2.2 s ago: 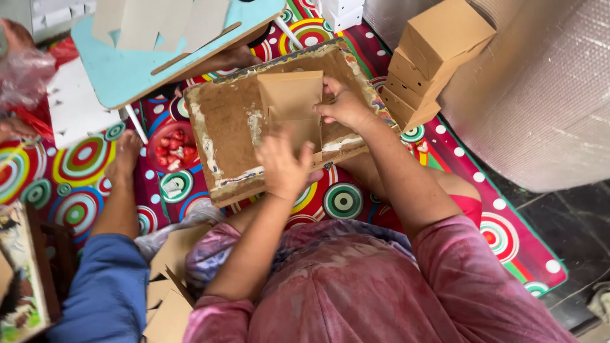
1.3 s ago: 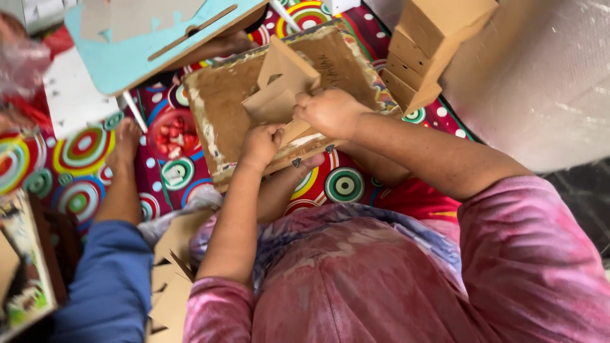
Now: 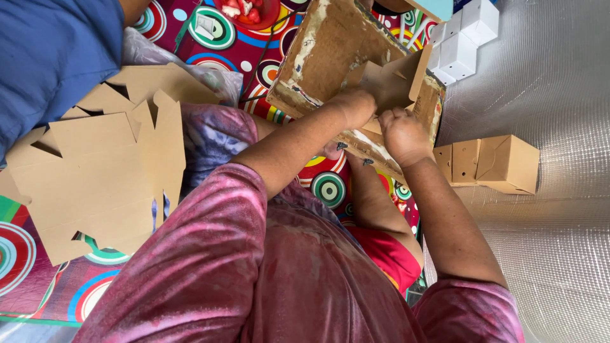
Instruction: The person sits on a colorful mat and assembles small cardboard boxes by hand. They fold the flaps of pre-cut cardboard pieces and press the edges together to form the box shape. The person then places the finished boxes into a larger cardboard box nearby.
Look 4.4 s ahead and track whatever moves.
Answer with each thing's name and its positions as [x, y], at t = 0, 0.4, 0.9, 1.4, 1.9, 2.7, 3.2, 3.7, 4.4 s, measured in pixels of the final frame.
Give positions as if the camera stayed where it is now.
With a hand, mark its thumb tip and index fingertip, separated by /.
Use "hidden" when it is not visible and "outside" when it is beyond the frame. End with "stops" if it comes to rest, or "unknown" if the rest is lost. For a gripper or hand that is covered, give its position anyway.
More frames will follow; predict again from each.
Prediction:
small brown cardboard box: [392, 91] [388, 90] [409, 91] [404, 91] [394, 89] [389, 89] [377, 115] [374, 112] [372, 112]
left hand: [369, 117]/[363, 119] [368, 121]/[368, 117] [357, 126]/[365, 110] [358, 122]/[373, 107] [368, 114]/[370, 110] [368, 118]/[379, 93] [376, 98]/[369, 90] [377, 84]/[373, 83] [366, 71]/[373, 65]
right hand: [387, 123]/[390, 126] [384, 124]/[382, 125] [390, 128]/[394, 131] [417, 122]/[420, 109] [402, 124]/[402, 126] [381, 126]/[380, 124] [389, 151]/[388, 148] stops

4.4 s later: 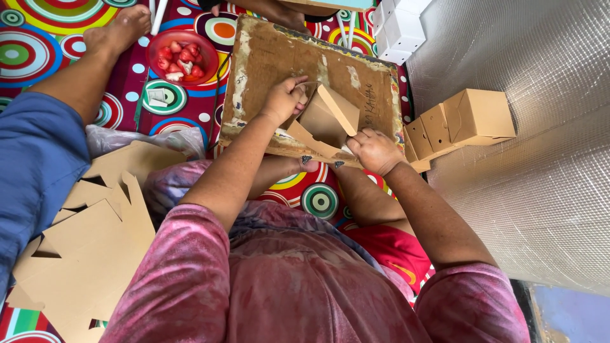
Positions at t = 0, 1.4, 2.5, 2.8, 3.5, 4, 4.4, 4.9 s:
small brown cardboard box: [325, 121] [340, 123] [346, 112] [346, 127] [338, 120] [335, 119] [340, 129] [339, 133]
left hand: [303, 87]/[308, 79] [324, 164]/[324, 152] [348, 137]/[368, 113] [314, 123]/[336, 104] [302, 103]/[309, 98] [302, 114]/[306, 98] [305, 130]/[302, 111] [312, 126]/[310, 115]
right hand: [350, 149]/[353, 146] [334, 127]/[342, 137] [347, 157]/[349, 142] [392, 131]/[390, 123] [388, 128]/[385, 112] [358, 139]/[362, 129] [380, 144]/[374, 131] [383, 135]/[379, 134]

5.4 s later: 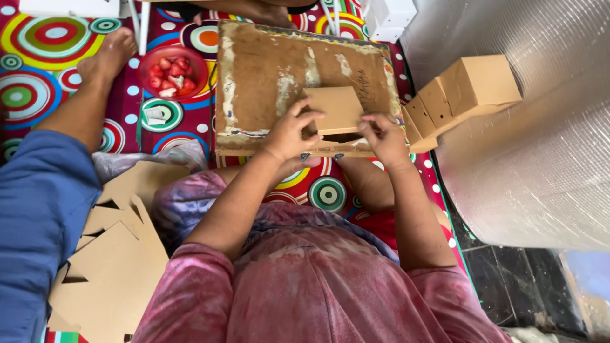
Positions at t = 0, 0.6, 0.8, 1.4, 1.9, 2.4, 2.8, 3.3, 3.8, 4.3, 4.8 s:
small brown cardboard box: [334, 116] [347, 117] [349, 116] [349, 115] [339, 112] [340, 121] [346, 131] [353, 124] [356, 124] [357, 124] [364, 122]
left hand: [320, 140]/[325, 115] [329, 135]/[303, 92] [342, 158]/[318, 115] [334, 147]/[315, 118] [335, 147]/[323, 120] [346, 160]/[318, 122] [348, 160]/[321, 117] [351, 151]/[341, 128] [351, 146]/[347, 135] [351, 146]/[345, 134] [352, 140]/[353, 124]
right hand: [360, 125]/[361, 116] [395, 126]/[394, 115] [387, 128]/[394, 113] [358, 137]/[357, 117] [332, 118]/[332, 91] [332, 119]/[335, 107] [338, 123]/[330, 107] [356, 134]/[352, 113] [355, 136]/[351, 126] [362, 128]/[356, 120] [363, 140]/[361, 134]

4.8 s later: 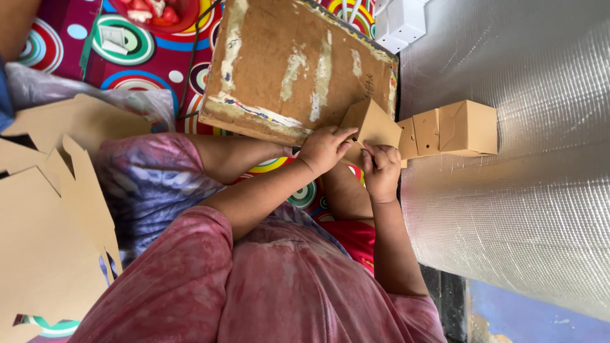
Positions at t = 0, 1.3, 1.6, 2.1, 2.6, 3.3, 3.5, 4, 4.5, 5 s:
small brown cardboard box: [370, 131] [383, 131] [383, 134] [381, 131] [371, 125] [374, 123] [371, 123] [373, 122] [371, 126] [371, 127]
left hand: [350, 145]/[357, 129] [357, 141]/[374, 137] [357, 143]/[369, 138] [357, 145]/[361, 141] [368, 100]/[358, 78] [367, 117]/[354, 101] [361, 116]/[349, 101] [364, 117]/[351, 102] [363, 118]/[353, 101] [363, 118]/[359, 100]
right hand: [364, 150]/[365, 143] [388, 166]/[392, 160] [387, 167]/[388, 164] [377, 155]/[380, 148] [388, 150]/[386, 146] [368, 160]/[385, 158] [365, 163]/[375, 155] [366, 162]/[370, 156] [368, 166]/[362, 161] [367, 149]/[376, 140]

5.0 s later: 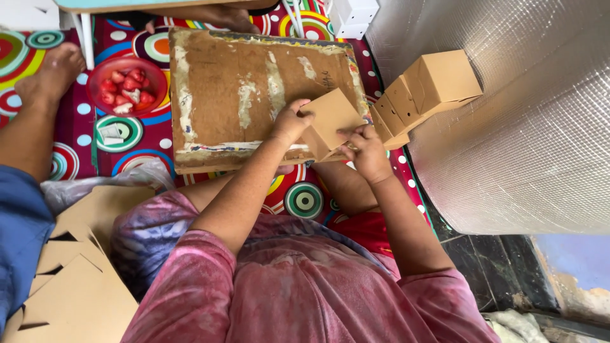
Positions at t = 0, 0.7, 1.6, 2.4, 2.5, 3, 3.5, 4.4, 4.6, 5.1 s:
small brown cardboard box: [332, 124] [330, 125] [332, 126] [337, 131] [339, 127] [330, 131] [326, 131] [312, 135] [321, 135] [306, 148]
left hand: [320, 119]/[312, 103] [326, 121]/[305, 85] [323, 154]/[310, 125] [323, 153]/[323, 141] [326, 152]/[326, 139] [329, 148]/[325, 129] [312, 141]/[322, 128] [297, 133]/[285, 119] [298, 130]/[288, 118] [293, 132]/[285, 122]
right hand: [335, 145]/[340, 134] [352, 138]/[350, 126] [321, 143]/[312, 140] [342, 162]/[338, 147] [345, 157]/[341, 146] [322, 166]/[326, 154] [338, 157]/[340, 139] [315, 125]/[314, 103] [295, 122]/[288, 107] [299, 109]/[306, 107]

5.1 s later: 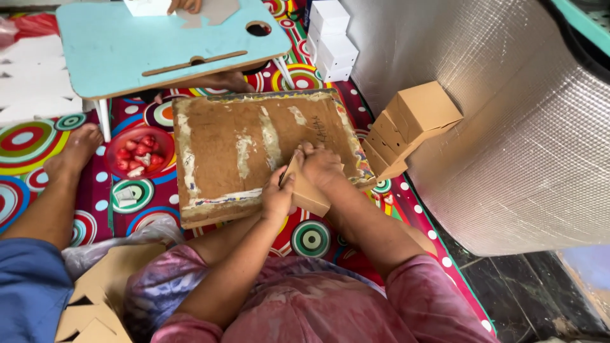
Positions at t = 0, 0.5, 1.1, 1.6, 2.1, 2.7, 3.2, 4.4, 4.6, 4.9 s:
small brown cardboard box: [307, 187] [311, 182] [300, 182] [292, 185] [310, 231] [303, 240] [296, 249] [284, 264] [276, 238] [287, 235]
left hand: [293, 175]/[285, 166] [290, 171]/[289, 164] [273, 164]/[286, 167] [269, 176]/[278, 168] [290, 225]/[255, 181] [292, 248]/[286, 225] [281, 229]/[279, 205] [291, 226]/[298, 207] [270, 199]/[277, 207] [276, 222]/[277, 201]
right hand: [296, 152]/[303, 149] [306, 150]/[302, 139] [315, 204]/[324, 180] [314, 219]/[321, 196] [342, 235]/[341, 203] [326, 250]/[322, 222] [318, 243]/[315, 220] [321, 242]/[319, 239] [332, 215]/[327, 199] [314, 240]/[309, 212]

